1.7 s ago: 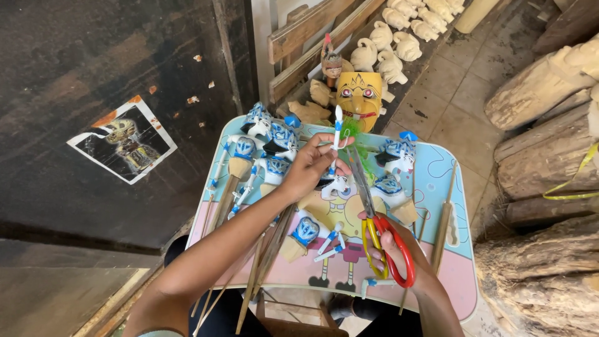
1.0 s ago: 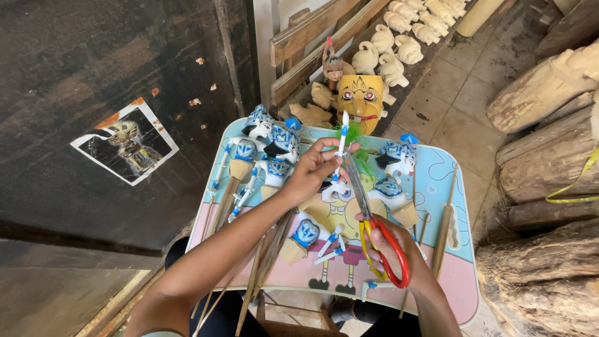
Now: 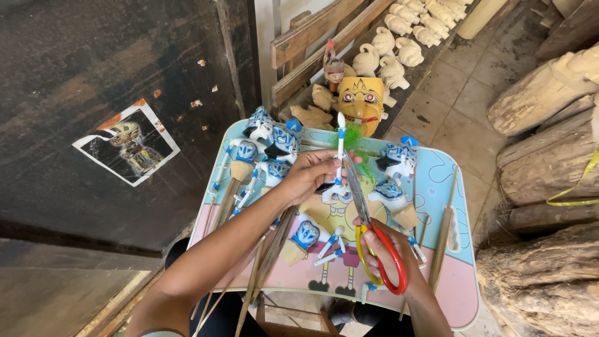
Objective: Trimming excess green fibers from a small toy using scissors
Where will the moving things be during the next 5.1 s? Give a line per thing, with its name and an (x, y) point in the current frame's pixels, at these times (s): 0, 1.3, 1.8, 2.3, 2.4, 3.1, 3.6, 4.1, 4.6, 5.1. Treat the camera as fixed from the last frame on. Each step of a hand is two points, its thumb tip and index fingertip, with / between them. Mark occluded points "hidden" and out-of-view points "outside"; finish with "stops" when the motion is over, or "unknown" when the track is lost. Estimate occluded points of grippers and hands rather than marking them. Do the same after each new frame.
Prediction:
red and yellow handled scissors: (366, 226) (379, 215) (365, 199) (360, 201) (361, 201) (367, 201) stops
jointed white and blue puppet arm: (340, 157) (339, 155) (339, 155) (341, 157) (343, 157) (344, 161) (334, 171) (322, 179) (320, 183) (297, 183)
short white string: hidden hidden hidden hidden hidden (354, 166) (349, 174) (334, 216) (340, 218) (351, 191)
left hand: (341, 163)/(354, 156) (341, 159)/(355, 157) (339, 159)/(352, 158) (341, 160)/(357, 159) (341, 161)/(357, 160) (343, 166)/(358, 161) (332, 178)/(339, 174) (319, 184)/(322, 176) (321, 191)/(319, 181) (334, 238)/(328, 219)
right hand: (364, 234)/(356, 241) (369, 221)/(368, 234) (358, 212)/(373, 191) (350, 219)/(366, 197) (352, 220)/(365, 199) (356, 168)/(354, 159) (356, 174)/(352, 172) (341, 215)/(333, 221) (346, 217)/(339, 220) (357, 185)/(351, 182)

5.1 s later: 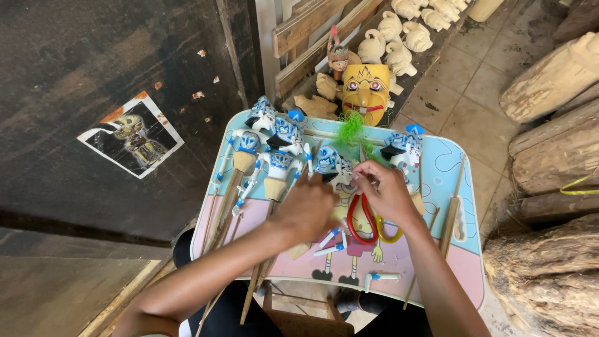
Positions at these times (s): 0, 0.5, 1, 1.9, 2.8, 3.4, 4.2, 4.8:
white and blue puppet upper arm piece: (328, 250) hidden hidden (343, 177) (341, 145) (345, 143) (338, 136) (336, 136)
white and blue puppet forearm with hand: (329, 237) hidden hidden (355, 182) (369, 143) (374, 138) (339, 177) (334, 191)
blue and white puppet torso with wooden base: (299, 247) (308, 247) (312, 247) (310, 227) stops
short white string: (354, 181) (353, 177) (355, 175) (361, 159) hidden hidden hidden hidden
left hand: (335, 228)/(330, 209) (338, 220)/(331, 211) (345, 206)/(339, 205) (341, 186)/(347, 172) (349, 144)/(343, 134) (341, 150)/(355, 137) (349, 145)/(352, 140) (348, 145)/(352, 138)
right hand: (359, 175)/(353, 172) (357, 173)/(352, 172) (360, 174)/(354, 174) (367, 160)/(365, 158) (387, 140)/(384, 138) (391, 138)/(388, 136) (351, 175)/(347, 175) (350, 176)/(345, 175)

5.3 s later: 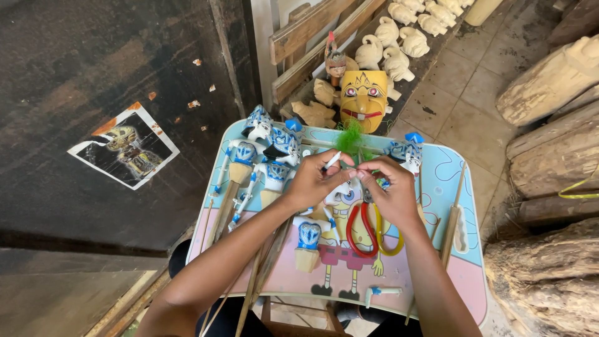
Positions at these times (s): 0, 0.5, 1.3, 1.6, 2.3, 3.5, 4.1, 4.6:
short white string: (356, 168) (355, 170) (367, 173) (368, 163) (391, 158) hidden hidden (371, 153)
left hand: (352, 175)/(352, 165) (348, 167)/(349, 163) (348, 170)/(347, 168) (354, 176)/(353, 164) (342, 155)/(351, 163) (340, 157)/(349, 165) (339, 157)/(349, 165) (347, 158)/(353, 159)
right hand: (359, 170)/(357, 169) (360, 171)/(360, 168) (401, 154)/(395, 157) (380, 165)/(375, 167) (390, 155)/(388, 153) (366, 175)/(364, 170) (365, 174)/(365, 172) (381, 160)/(378, 160)

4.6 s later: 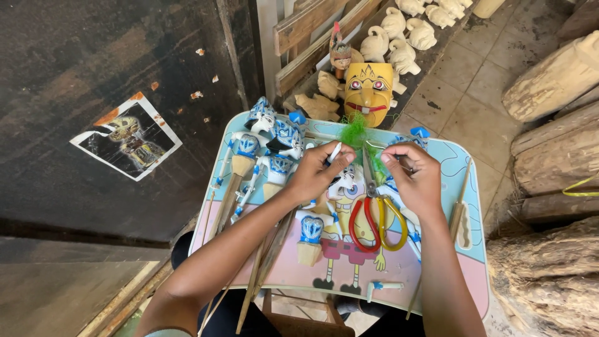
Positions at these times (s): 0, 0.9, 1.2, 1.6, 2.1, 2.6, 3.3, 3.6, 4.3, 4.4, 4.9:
white and blue puppet upper arm piece: (333, 154) (331, 159) (334, 163) (335, 165) (329, 155) (332, 159) (344, 168) (344, 163) (338, 155) stops
short white string: (376, 147) (361, 141) (359, 141) (354, 150) (358, 158) (361, 169) (364, 158) (365, 156) (362, 162) (360, 162) (357, 161)
left hand: (351, 152)/(358, 152) (359, 160)/(362, 156) (361, 164)/(362, 159) (360, 168)/(362, 163) (355, 153)/(357, 148) (359, 156)/(361, 153) (365, 176)/(364, 171) (341, 162)/(355, 161) (360, 165)/(359, 158) (358, 164)/(358, 160) (358, 155)/(362, 160)
right hand: (386, 154)/(383, 154) (370, 157)/(364, 150) (362, 162)/(363, 148) (363, 160)/(360, 158) (360, 163)/(358, 162) (377, 163)/(381, 167) (367, 161)/(369, 152) (373, 156)/(369, 155) (361, 165)/(362, 160) (359, 165)/(359, 159) (360, 163)/(355, 158)

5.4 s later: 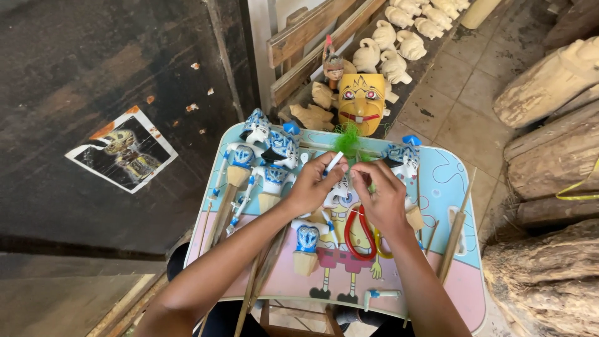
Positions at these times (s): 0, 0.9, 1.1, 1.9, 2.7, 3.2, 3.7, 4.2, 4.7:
white and blue puppet upper arm piece: (332, 164) (334, 164) (343, 163) (350, 172) (350, 172) (350, 173) (344, 170) (340, 172) (347, 175)
left hand: (347, 163)/(351, 166) (346, 168)/(353, 169) (345, 164)/(356, 174) (353, 175)/(361, 178) (352, 176)/(362, 176) (352, 176)/(362, 176) (349, 169)/(357, 165) (350, 180)/(344, 169) (357, 186)/(352, 173)

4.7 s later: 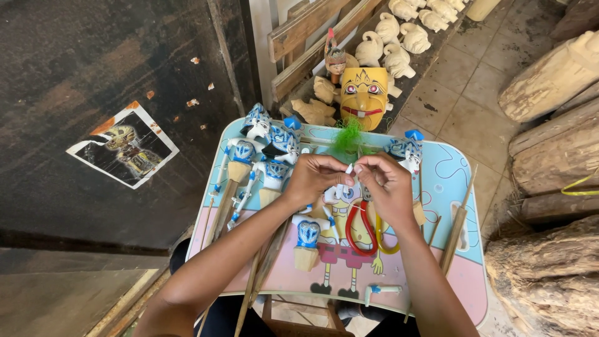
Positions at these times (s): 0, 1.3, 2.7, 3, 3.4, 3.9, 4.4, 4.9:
white and blue puppet upper arm piece: (348, 170) (350, 168) (338, 157) (339, 158) (332, 149) (336, 169) (335, 170) (325, 157)
white and blue puppet forearm with hand: (332, 223) (332, 223) (329, 215) (329, 213) (343, 204) (361, 166) (357, 164) (346, 150)
left hand: (358, 181)/(353, 168) (356, 176)/(355, 164) (342, 155)/(347, 147) (343, 156)/(347, 148) (332, 150)/(339, 145) (361, 185)/(357, 173) (354, 181)/(354, 170) (346, 162)/(347, 152)
right hand: (359, 167)/(357, 167) (361, 164)/(356, 164) (332, 222)/(336, 229) (331, 217)/(340, 225) (338, 208)/(342, 209) (364, 171)/(365, 166) (363, 168)/(365, 162) (354, 174)/(353, 169)

